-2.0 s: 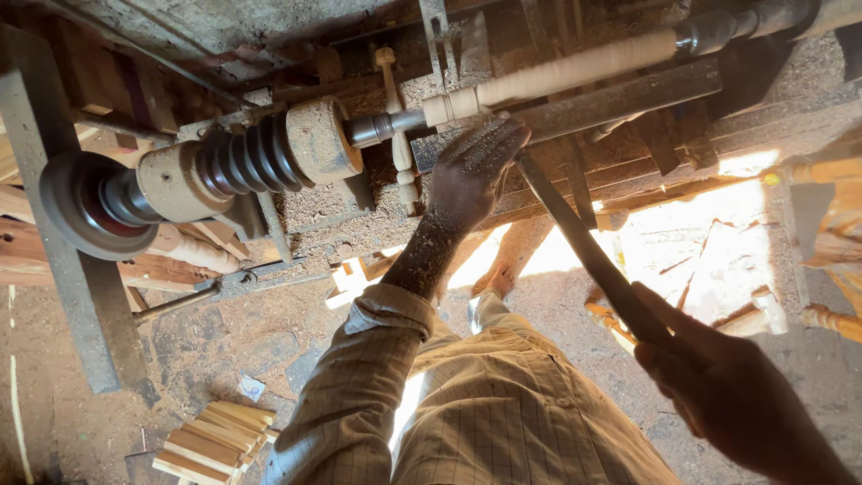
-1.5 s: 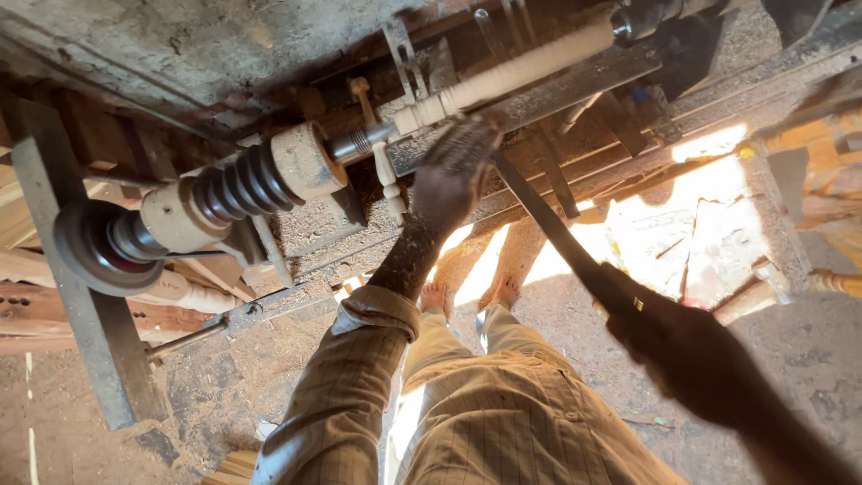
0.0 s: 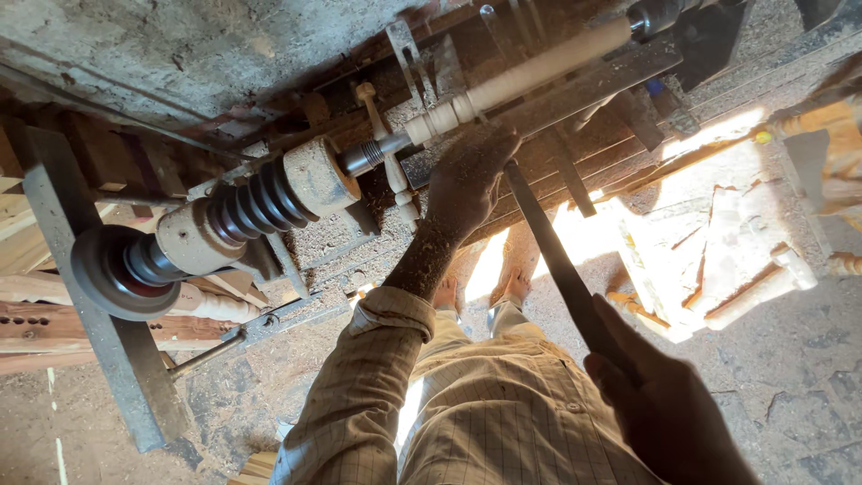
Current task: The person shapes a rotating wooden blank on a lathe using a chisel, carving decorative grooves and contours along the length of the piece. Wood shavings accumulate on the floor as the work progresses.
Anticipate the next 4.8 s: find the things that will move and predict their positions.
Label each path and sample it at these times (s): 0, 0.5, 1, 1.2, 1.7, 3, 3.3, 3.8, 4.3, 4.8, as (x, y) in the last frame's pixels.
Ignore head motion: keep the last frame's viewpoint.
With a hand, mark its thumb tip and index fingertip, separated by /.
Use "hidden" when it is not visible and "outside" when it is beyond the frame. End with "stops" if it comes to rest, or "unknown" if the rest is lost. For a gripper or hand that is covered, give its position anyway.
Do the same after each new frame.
long metal turning chisel: (558, 261) (571, 253) (579, 252) (574, 250) (610, 226) (628, 196) (562, 249) (543, 260) (560, 257) (599, 229)
left hand: (506, 159)/(518, 138) (511, 155)/(517, 138) (506, 154)/(515, 135) (506, 153)/(515, 134) (524, 147)/(533, 126) (516, 137)/(515, 111) (502, 170)/(511, 141) (491, 167)/(505, 140) (512, 161)/(522, 137) (520, 151)/(525, 131)
right hand: (587, 358)/(601, 299) (609, 341)/(618, 287) (622, 334)/(624, 276) (615, 338)/(616, 280) (667, 310)/(664, 255) (701, 249)/(690, 219) (616, 351)/(609, 286) (567, 356)/(581, 291) (585, 354)/(601, 298) (664, 310)/(660, 261)

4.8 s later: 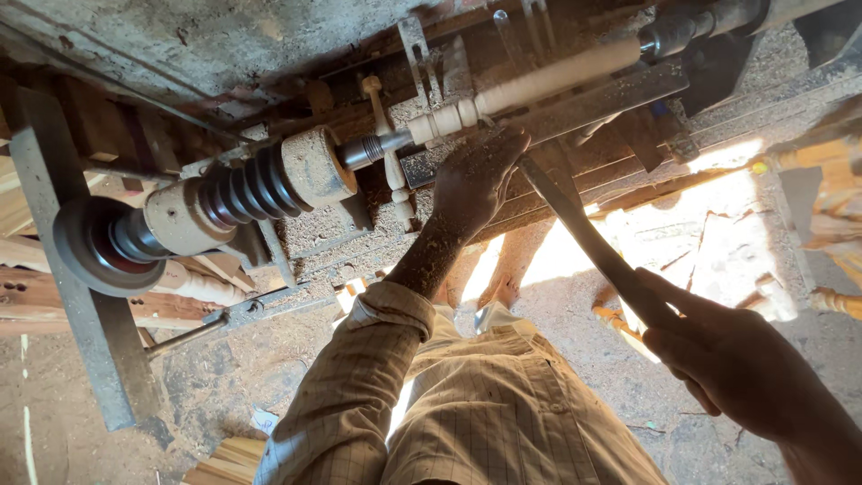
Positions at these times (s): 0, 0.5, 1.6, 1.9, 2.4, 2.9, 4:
long metal turning chisel: (593, 245) (588, 247) (525, 278) (515, 281) (528, 274) (596, 229) (663, 255)
finished turned wooden spindle: (391, 156) (391, 156) (391, 156) (391, 156) (391, 156) (391, 156) (429, 230)
left hand: (522, 159)/(529, 141) (516, 162)/(523, 142) (488, 178)/(509, 153) (487, 176)/(511, 151) (500, 170)/(521, 148) (501, 199)/(522, 169) (445, 249)/(440, 242)
right hand: (648, 331)/(649, 282) (640, 335)/(639, 280) (533, 385)/(559, 325) (513, 381)/(545, 317) (522, 373)/(557, 314) (645, 336)/(663, 344) (728, 310)/(736, 308)

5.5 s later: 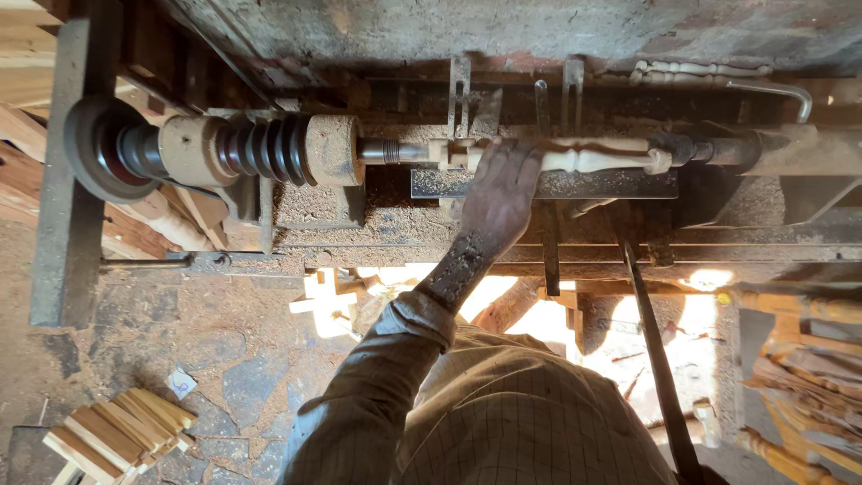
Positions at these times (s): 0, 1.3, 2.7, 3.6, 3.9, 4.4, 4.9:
long metal turning chisel: (659, 364) (593, 333) (580, 327) (571, 330) (566, 328) (552, 329) (575, 326)
finished turned wooden spindle: (552, 159) (546, 169) (364, 275) (400, 208) stops
left hand: (524, 173)/(537, 145) (513, 194)/(534, 153) (362, 291)/(358, 291) (545, 223)/(578, 212) (544, 225)/(571, 213) (545, 216)/(576, 208) (543, 219)/(580, 209)
right hand: (650, 436)/(658, 444) (613, 435)/(614, 435) (597, 430)/(594, 430) (580, 429)/(600, 397) (579, 439)/(598, 404) (549, 434)/(573, 404) (583, 435)/(602, 398)

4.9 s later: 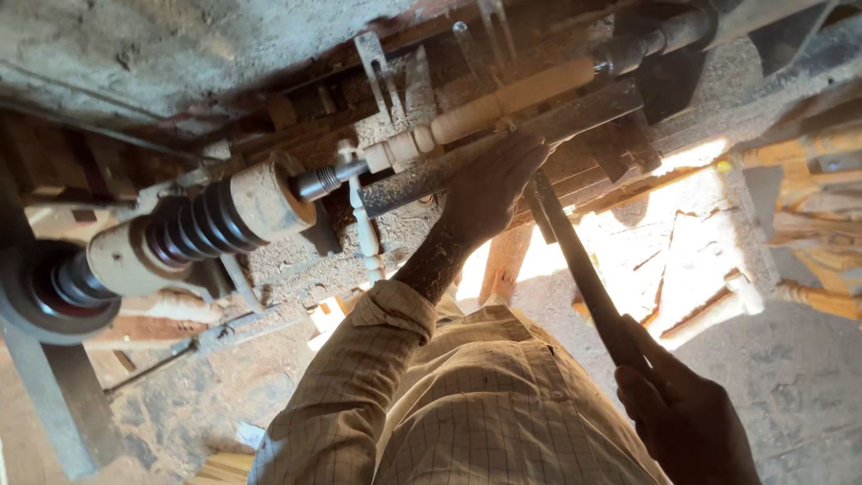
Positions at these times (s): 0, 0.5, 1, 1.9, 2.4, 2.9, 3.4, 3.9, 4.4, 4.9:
long metal turning chisel: (580, 267) (578, 264) (573, 264) (574, 275) (552, 278) (566, 274) (550, 281) (547, 286) (621, 242) (627, 237)
left hand: (510, 172)/(543, 149) (525, 168)/(547, 148) (523, 166)/(542, 148) (520, 172)/(529, 149) (512, 169)/(524, 150) (520, 172)/(526, 154) (510, 165)/(527, 151) (499, 174)/(524, 150) (545, 163)/(553, 140) (538, 157)/(540, 135)
right hand: (624, 373)/(631, 327) (621, 363)/(631, 322) (625, 371)/(631, 326) (614, 366)/(610, 314) (576, 364)/(595, 326) (608, 373)/(613, 325) (579, 380)/(593, 335) (563, 375)/(586, 333) (682, 335)/(685, 285) (689, 306)/(687, 265)

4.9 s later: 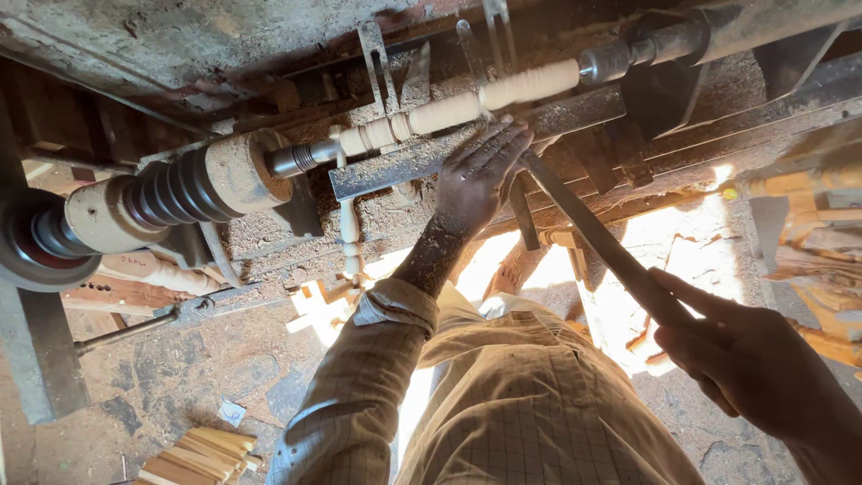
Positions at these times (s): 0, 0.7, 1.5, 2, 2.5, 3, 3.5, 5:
long metal turning chisel: (609, 251) (523, 286) (505, 287) (614, 261) (628, 234) (639, 227) (624, 224) (594, 279)
left hand: (527, 161)/(529, 138) (498, 195)/(513, 163) (504, 176)/(516, 156) (540, 177)/(550, 152) (542, 176)/(543, 145) (542, 172)/(539, 139) (533, 164)/(529, 134) (521, 190)/(520, 163)
right hand: (661, 327)/(668, 286) (530, 383)/(561, 334) (494, 368)/(529, 326) (656, 336)/(657, 301) (702, 312)/(698, 271) (717, 291)/(707, 247) (693, 295)/(679, 251) (637, 387)/(648, 327)

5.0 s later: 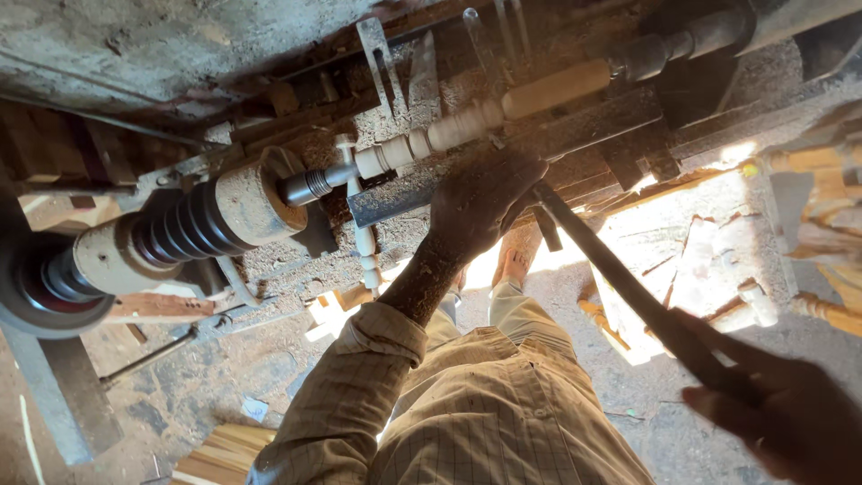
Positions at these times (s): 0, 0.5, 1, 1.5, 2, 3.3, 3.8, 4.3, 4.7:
long metal turning chisel: (620, 279) (605, 289) (548, 313) (574, 298) (648, 225) (644, 256) (608, 275) (635, 248) (597, 285)
left hand: (543, 195)/(542, 169) (533, 198)/(532, 169) (511, 187)/(538, 170) (514, 190)/(538, 172) (534, 184)/(527, 158) (534, 174)/(537, 156) (519, 171)/(525, 156) (516, 180)/(513, 161) (499, 183)/(517, 159)
right hand: (671, 391)/(678, 325) (663, 393)/(669, 338) (542, 416)/(584, 365) (608, 429)/(633, 359) (718, 321)/(710, 273) (720, 351)/(717, 295) (682, 378)/(681, 324) (713, 321)/(700, 271) (649, 394)/(661, 335)

